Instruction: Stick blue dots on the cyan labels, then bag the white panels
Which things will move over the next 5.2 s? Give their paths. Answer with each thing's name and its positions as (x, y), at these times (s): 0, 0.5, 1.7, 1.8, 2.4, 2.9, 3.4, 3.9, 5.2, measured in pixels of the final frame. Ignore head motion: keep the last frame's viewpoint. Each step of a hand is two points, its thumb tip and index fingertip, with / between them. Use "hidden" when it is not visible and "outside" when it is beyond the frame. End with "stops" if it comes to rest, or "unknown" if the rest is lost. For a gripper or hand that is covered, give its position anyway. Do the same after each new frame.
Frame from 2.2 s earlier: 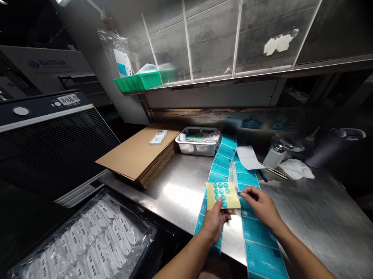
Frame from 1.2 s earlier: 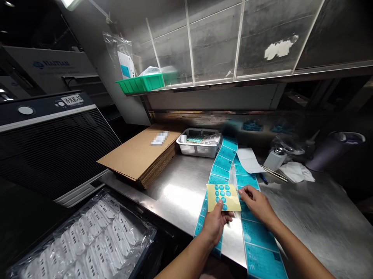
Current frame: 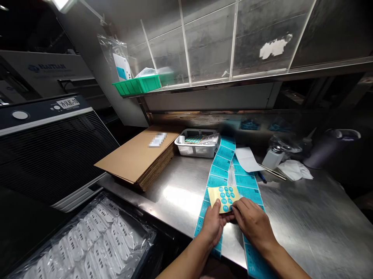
left hand: (218, 198)/(227, 198) (213, 197)/(220, 196) (219, 198)/(227, 197) (220, 199)/(227, 198) (214, 197)/(222, 197) (215, 197)/(223, 196) (216, 199)/(221, 196) (218, 200)/(224, 196) (214, 198)/(218, 195)
right hand: (234, 208)/(234, 212) (242, 181)/(245, 184) (228, 205)/(228, 207) (229, 205)/(227, 207) (239, 183)/(241, 186) (236, 180)/(239, 181) (236, 187)/(235, 189) (230, 199)/(229, 202) (237, 174)/(240, 176)

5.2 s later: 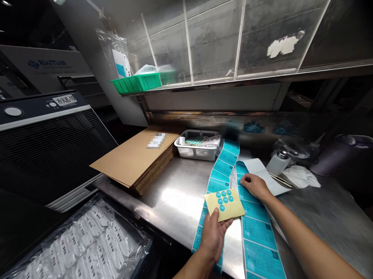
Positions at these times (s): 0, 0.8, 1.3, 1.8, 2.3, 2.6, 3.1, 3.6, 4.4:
yellow sticker backing sheet: (224, 205) (239, 218) (241, 221) (232, 211) (230, 213) (242, 223) (242, 224) (242, 222) (232, 211)
cyan label strip: (256, 223) (253, 232) (248, 200) stops
round blue dot sticker: hidden (250, 216) (252, 222) (251, 222) (251, 221) (250, 221) (252, 223) (251, 219) hidden
round blue dot sticker: hidden (249, 207) (252, 214) (251, 213) (250, 213) (249, 213) (251, 215) (250, 212) hidden
round blue dot sticker: hidden (241, 204) (245, 210) (244, 210) (243, 210) (243, 210) (244, 212) (243, 209) (235, 201)
left hand: (216, 207)/(220, 203) (227, 214)/(235, 212) (230, 215)/(238, 216) (227, 209)/(236, 212) (228, 211)/(236, 214) (231, 217)/(237, 218) (231, 218)/(238, 218) (231, 216)/(239, 218) (226, 213)/(230, 210)
right hand: (240, 179)/(243, 182) (241, 195)/(240, 191) (249, 176)/(244, 163) (240, 209)/(240, 210) (237, 217)/(237, 221) (245, 192)/(246, 196) (237, 189)/(242, 191) (238, 186)/(242, 187) (243, 208)/(240, 209)

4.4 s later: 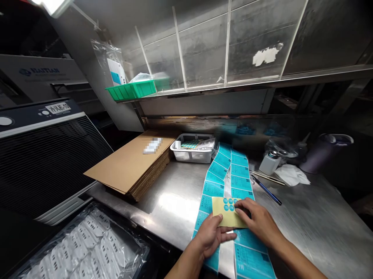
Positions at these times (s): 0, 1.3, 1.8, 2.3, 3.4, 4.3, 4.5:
yellow sticker backing sheet: (228, 212) (236, 228) (235, 228) (230, 225) (237, 231) (234, 228) (232, 226)
round blue dot sticker: (231, 201) (235, 215) (235, 214) hidden (235, 217) (233, 214) (232, 213)
round blue dot sticker: (226, 201) (229, 214) (229, 214) (227, 212) (229, 217) (227, 214) (226, 213)
right hand: (238, 209)/(236, 209) (239, 185)/(241, 187) (235, 181)/(238, 181) (235, 215)/(233, 216) (238, 172)/(241, 174) (238, 183)/(238, 182) (239, 203)/(239, 205)

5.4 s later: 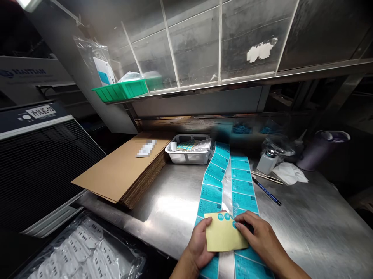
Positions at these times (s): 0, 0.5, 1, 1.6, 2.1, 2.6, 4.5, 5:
yellow sticker backing sheet: (225, 232) (227, 230) (227, 230) (227, 230) (227, 230) (228, 227) (232, 235) (232, 233)
cyan label strip: (244, 203) (244, 203) (244, 203) (244, 203) (247, 200) (257, 194) (274, 198) (292, 177)
round blue dot sticker: (235, 224) (235, 222) (234, 166) hidden hidden hidden hidden hidden
round blue dot sticker: (233, 216) (232, 214) (232, 215) (234, 217) (235, 216) (234, 213) (241, 222) (238, 219)
round blue dot sticker: (227, 216) (226, 214) (227, 215) (228, 217) (228, 216) (228, 214) (233, 222) (231, 219)
right hand: (237, 223)/(235, 226) (239, 216)/(240, 222) (233, 165)/(236, 165) (239, 164)/(243, 165) (247, 164)/(248, 164) (247, 136)/(249, 131) (239, 156)/(241, 157) (247, 158)/(248, 151)

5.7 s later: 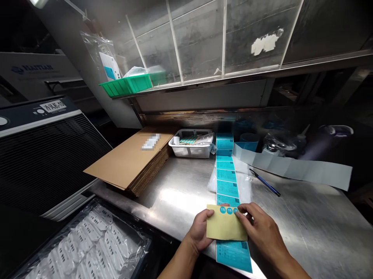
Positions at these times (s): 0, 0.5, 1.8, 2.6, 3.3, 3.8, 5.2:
yellow sticker backing sheet: (226, 223) (224, 224) (223, 212) (224, 215) (221, 222) (216, 209) (217, 231)
round blue dot sticker: (236, 211) (235, 213) (222, 251) hidden hidden hidden hidden
round blue dot sticker: (230, 211) (229, 212) (221, 200) (223, 203) (228, 208) (225, 218) hidden
round blue dot sticker: (223, 209) (222, 211) (217, 203) (217, 203) (223, 210) (209, 199) (218, 214)
left hand: (214, 211)/(227, 206) (213, 210)/(226, 206) (211, 205)/(220, 198) (211, 207)/(222, 203) (215, 211)/(223, 209) (204, 202)/(213, 199) (211, 217)/(219, 217)
right hand: (238, 213)/(239, 213) (237, 211)/(236, 214) (223, 247)/(227, 254) (224, 242)/(226, 248) (230, 209)/(231, 213) (228, 216)/(229, 222) (223, 217)/(222, 217)

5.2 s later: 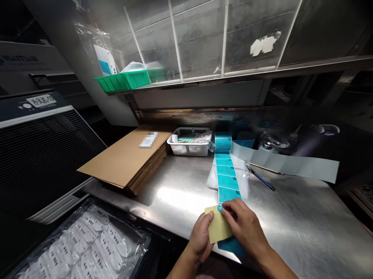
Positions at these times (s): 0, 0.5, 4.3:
left hand: (213, 211)/(220, 211) (216, 213)/(217, 214) (186, 135)/(184, 135)

